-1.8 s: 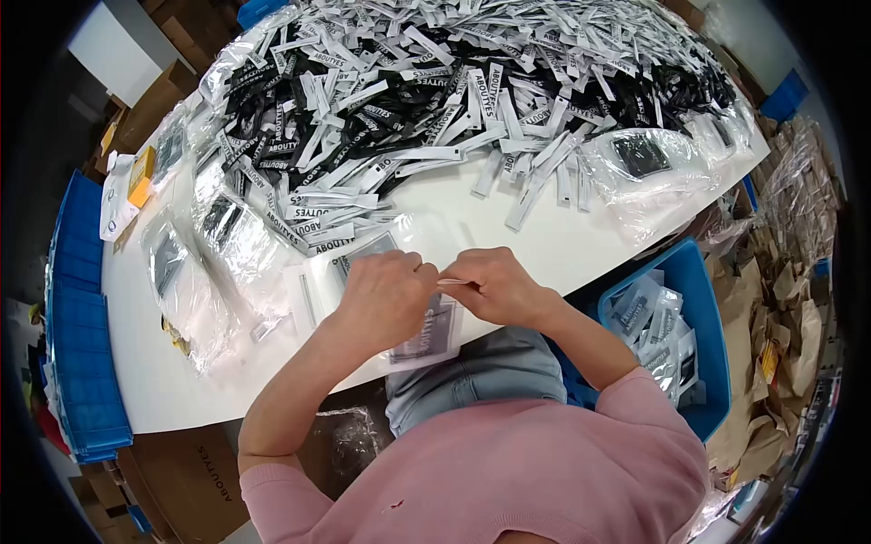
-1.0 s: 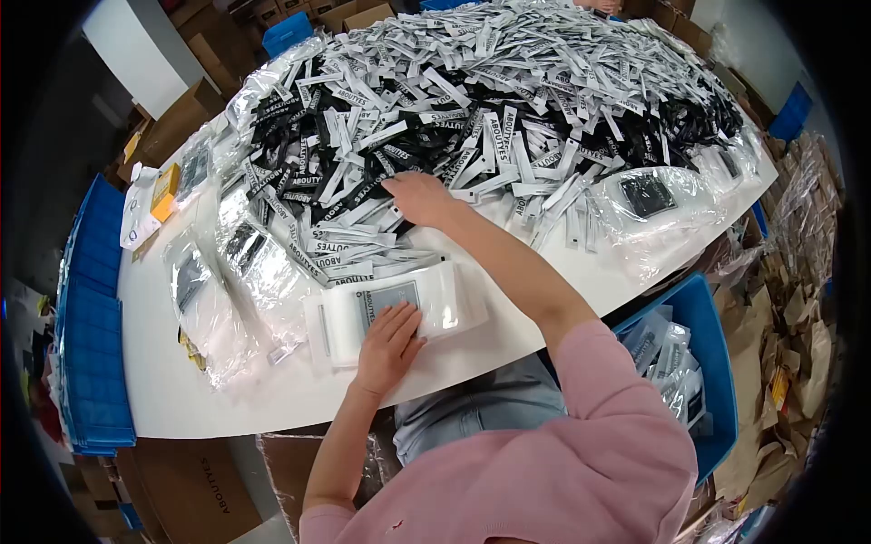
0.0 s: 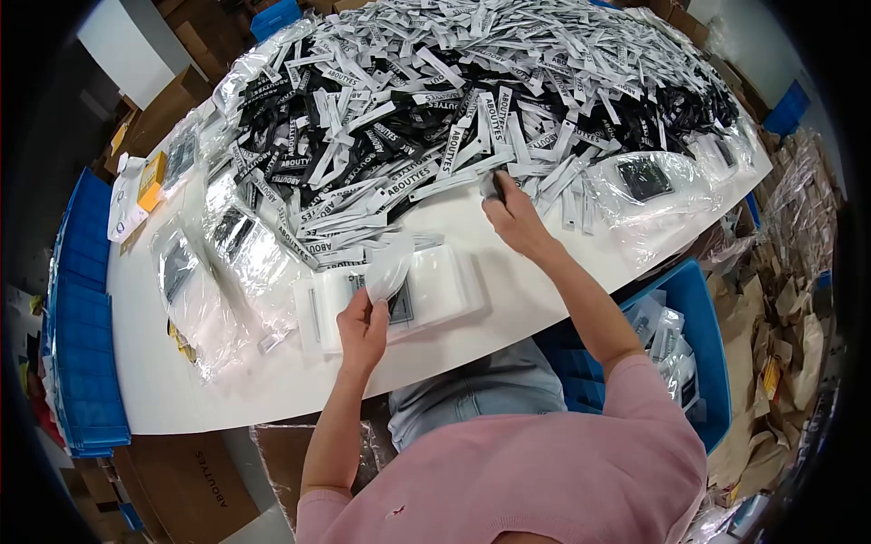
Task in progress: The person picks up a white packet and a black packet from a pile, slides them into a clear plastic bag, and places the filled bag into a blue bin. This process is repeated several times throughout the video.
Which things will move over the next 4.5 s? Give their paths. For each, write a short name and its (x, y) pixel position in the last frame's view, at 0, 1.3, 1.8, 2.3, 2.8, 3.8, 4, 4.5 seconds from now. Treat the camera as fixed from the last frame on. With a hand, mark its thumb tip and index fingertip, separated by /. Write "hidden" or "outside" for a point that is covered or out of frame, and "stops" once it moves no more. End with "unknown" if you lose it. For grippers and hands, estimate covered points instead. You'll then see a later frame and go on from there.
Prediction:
clear printed plastic bag: (388, 272) (422, 265) (443, 241) (402, 194) (385, 213) (397, 341) (412, 348) (444, 355)
black and white packet pair: (494, 186) (432, 300) (413, 301) (424, 253) (402, 233) (389, 336) (402, 345) (445, 356)
left hand: (381, 302)/(384, 289) (419, 301)/(423, 282) (409, 277)/(406, 262) (385, 246)/(397, 205) (409, 275)/(416, 220) (407, 288)/(402, 290) (417, 293)/(413, 301) (443, 323)/(431, 322)
right hand: (479, 205)/(487, 198) (428, 312)/(433, 293) (426, 310)/(426, 289) (418, 266)/(424, 241) (423, 262)/(419, 258) (436, 292)/(434, 293) (434, 306)/(441, 298) (468, 322)/(468, 318)

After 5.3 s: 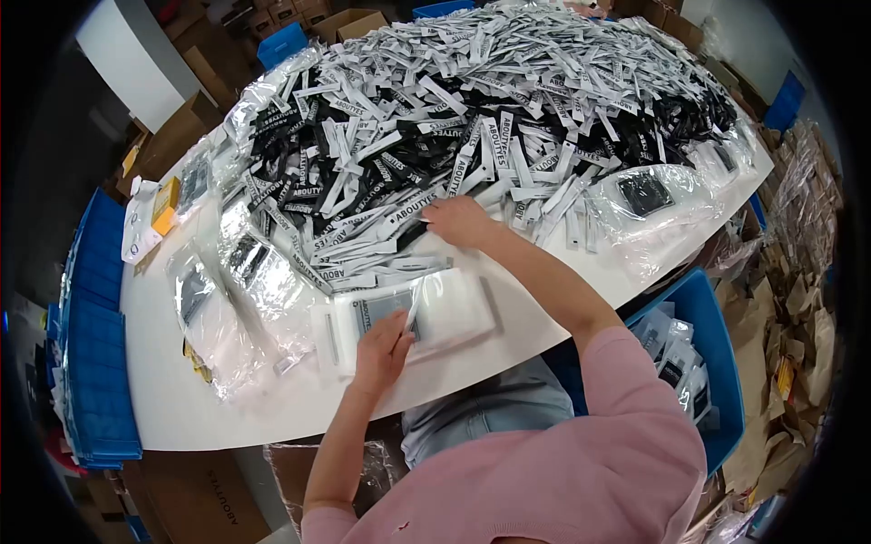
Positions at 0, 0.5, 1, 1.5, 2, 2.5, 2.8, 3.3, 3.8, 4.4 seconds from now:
clear printed plastic bag: (397, 310) (396, 312) (391, 297) (419, 297) (423, 268) (403, 223) (420, 238) (390, 230) (374, 263) (405, 331)
black and white packet pair: hidden (381, 178) (510, 258) (475, 280) (432, 310) (458, 262) (443, 266) (415, 259) (385, 268) (392, 334)
left hand: (411, 338)/(406, 316) (409, 342)/(407, 322) (391, 321)/(390, 311) (458, 330)/(449, 304) (437, 310)/(437, 305) (394, 281)/(419, 244) (419, 284)/(436, 240) (416, 287)/(414, 237) (439, 311)/(452, 255) (413, 306)/(428, 277)
right hand: (432, 227)/(433, 219) (394, 188)/(397, 180) (494, 257)/(499, 260) (455, 301)/(466, 298) (440, 317)/(446, 298) (439, 286)/(451, 268) (440, 270)/(433, 271) (432, 281)/(419, 275) (440, 280)/(438, 283) (437, 305)/(429, 297)

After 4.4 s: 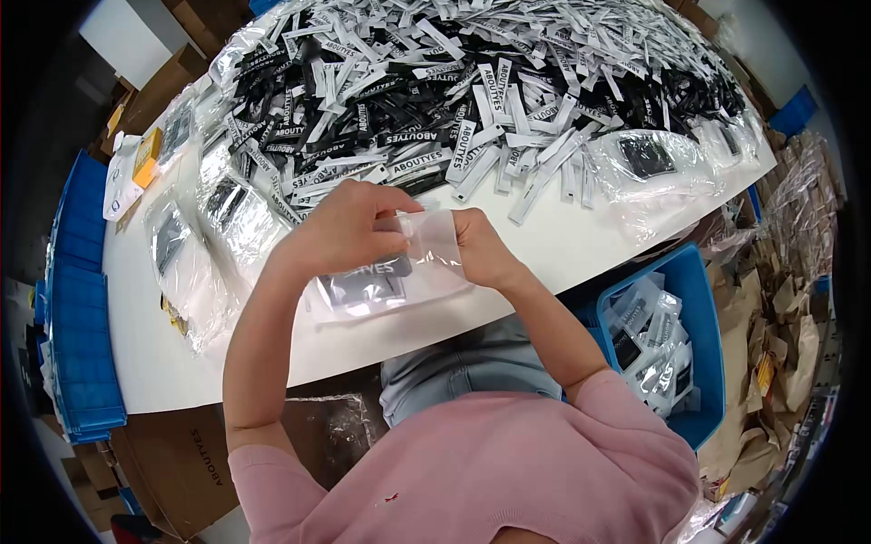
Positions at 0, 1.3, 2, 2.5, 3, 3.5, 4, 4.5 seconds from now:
clear printed plastic bag: (384, 272) (434, 322) hidden hidden hidden hidden hidden hidden
clear printed plastic bag: (346, 266) (346, 266) (346, 266) (373, 252) (372, 255) (372, 237) (399, 233) (409, 211)
black and white packet pair: (370, 276) (435, 318) hidden hidden hidden hidden hidden hidden
black and white packet pair: hidden hidden hidden hidden (403, 150) (486, 228) (465, 227) (442, 240)
left hand: (394, 245)/(412, 215) (433, 278)/(417, 279) (418, 294)/(415, 253) (389, 290)/(387, 267) (388, 288)/(386, 268) (375, 261)/(374, 263) (447, 278)/(437, 246) (413, 251)/(428, 254)
right hand: (421, 246)/(413, 237) (452, 281)/(456, 277) (486, 171)/(469, 159) (381, 122)/(398, 100) (424, 168)/(419, 150) (465, 231)/(481, 233) (445, 248)/(452, 246) (427, 260)/(443, 254)

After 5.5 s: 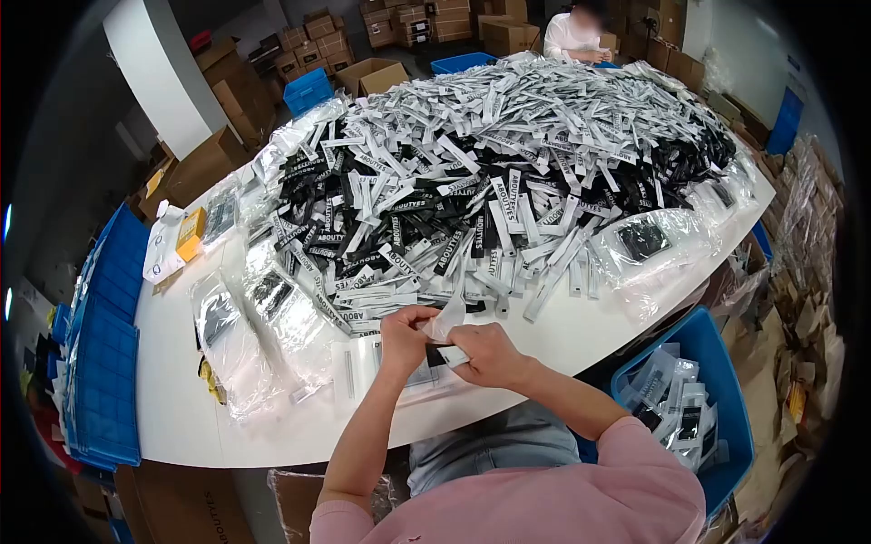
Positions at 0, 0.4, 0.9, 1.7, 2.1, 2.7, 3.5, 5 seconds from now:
clear printed plastic bag: (448, 310) (372, 250) (417, 279) (427, 360) (428, 374) (439, 388) hidden hidden
clear printed plastic bag: (374, 364) (374, 364) (374, 364) (374, 364) (374, 364) (374, 364) (374, 364) (409, 356)
black and white packet pair: (445, 355) (447, 314) (437, 295) (412, 368) (415, 384) (432, 404) hidden hidden
left hand: (440, 322)/(438, 310) (402, 303)/(422, 271) (443, 335)/(456, 294) (421, 345)/(438, 309) (427, 354)/(428, 349) (423, 355)/(421, 361) (458, 378)/(452, 349) (429, 368)/(424, 348)
right hand: (452, 366)/(451, 350) (442, 322)/(453, 300) (444, 315)/(438, 309) (448, 353)/(440, 348) (460, 342)/(456, 347) (468, 372)/(477, 372) (582, 309)/(581, 301) (500, 332)/(504, 338)

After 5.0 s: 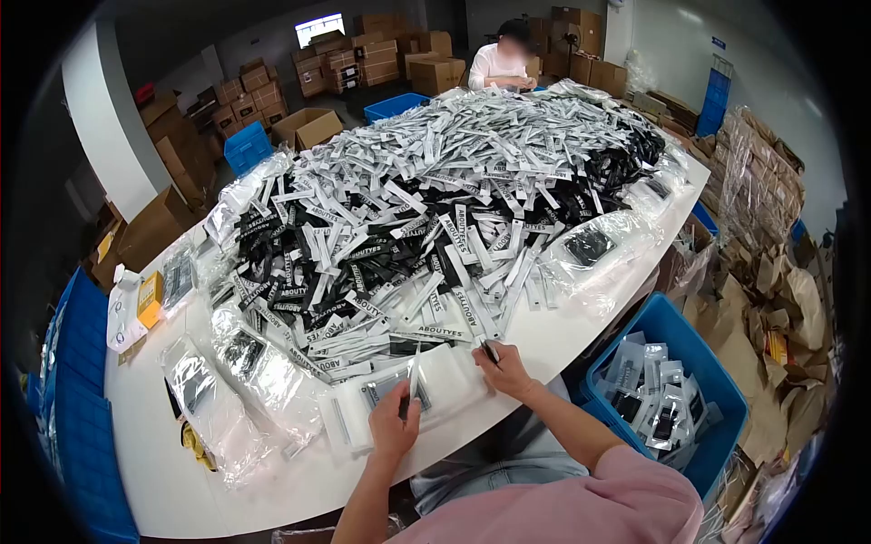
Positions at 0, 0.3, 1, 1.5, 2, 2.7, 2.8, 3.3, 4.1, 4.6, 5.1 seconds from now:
clear printed plastic bag: (399, 390) (400, 368) (420, 363) (442, 347) (435, 350) (425, 360) (423, 360) (423, 363) (425, 352) (457, 349) (411, 309)
black and white packet pair: (490, 352) (489, 361) (470, 342) (457, 380) (463, 368) (464, 356) (465, 356) (465, 357) (460, 372) (453, 393) (447, 362)
left hand: (416, 401)/(407, 383) (401, 379)/(399, 367) (446, 398)/(454, 376) (434, 378)/(439, 366) (434, 375)/(438, 369) (437, 375)/(445, 369) (439, 375)/(444, 370) (439, 378)/(444, 372) (453, 387)/(452, 383) (434, 374)/(432, 360) (424, 353)/(429, 316)
right hand: (474, 355)/(479, 360) (471, 367)/(483, 368) (457, 362)/(463, 368) (453, 390)/(455, 372) (448, 387)/(456, 381) (448, 372)/(451, 383) (449, 372)/(449, 383) (448, 374)/(453, 386) (457, 384)/(461, 372) (455, 400)/(453, 385) (442, 374)/(445, 352)

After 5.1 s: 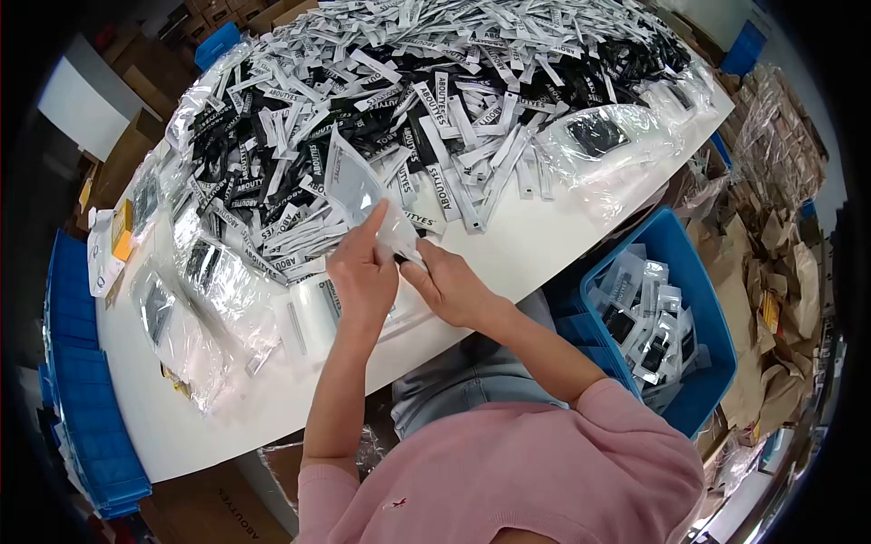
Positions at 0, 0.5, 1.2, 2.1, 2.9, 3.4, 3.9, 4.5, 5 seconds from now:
clear printed plastic bag: (362, 193) (363, 211) (371, 293) (485, 329) hidden hidden hidden hidden hidden
clear printed plastic bag: (331, 299) (331, 299) (331, 299) (331, 299) (331, 299) (361, 283) (359, 268) (373, 241) (383, 215)
black and white packet pair: (410, 258) (385, 233) (358, 308) (482, 333) hidden hidden hidden hidden hidden
black and white packet pair: hidden hidden hidden hidden (437, 183) (405, 126) (446, 226) (408, 270) (385, 294)
left hand: (379, 248)/(383, 202) (392, 268)/(392, 217) (371, 269)/(367, 266) (398, 303)/(378, 307) (397, 326)/(383, 299) (370, 316)/(368, 293) (380, 289)/(380, 267) (380, 279)/(392, 274) (378, 269)/(374, 247)
right hand: (403, 274)/(409, 245) (406, 272)/(406, 268) (416, 256)/(413, 264) (514, 290)/(519, 287) (433, 197)/(444, 187) (405, 136)/(413, 133) (422, 234)/(435, 244) (394, 290)/(398, 270) (399, 303)/(387, 281)

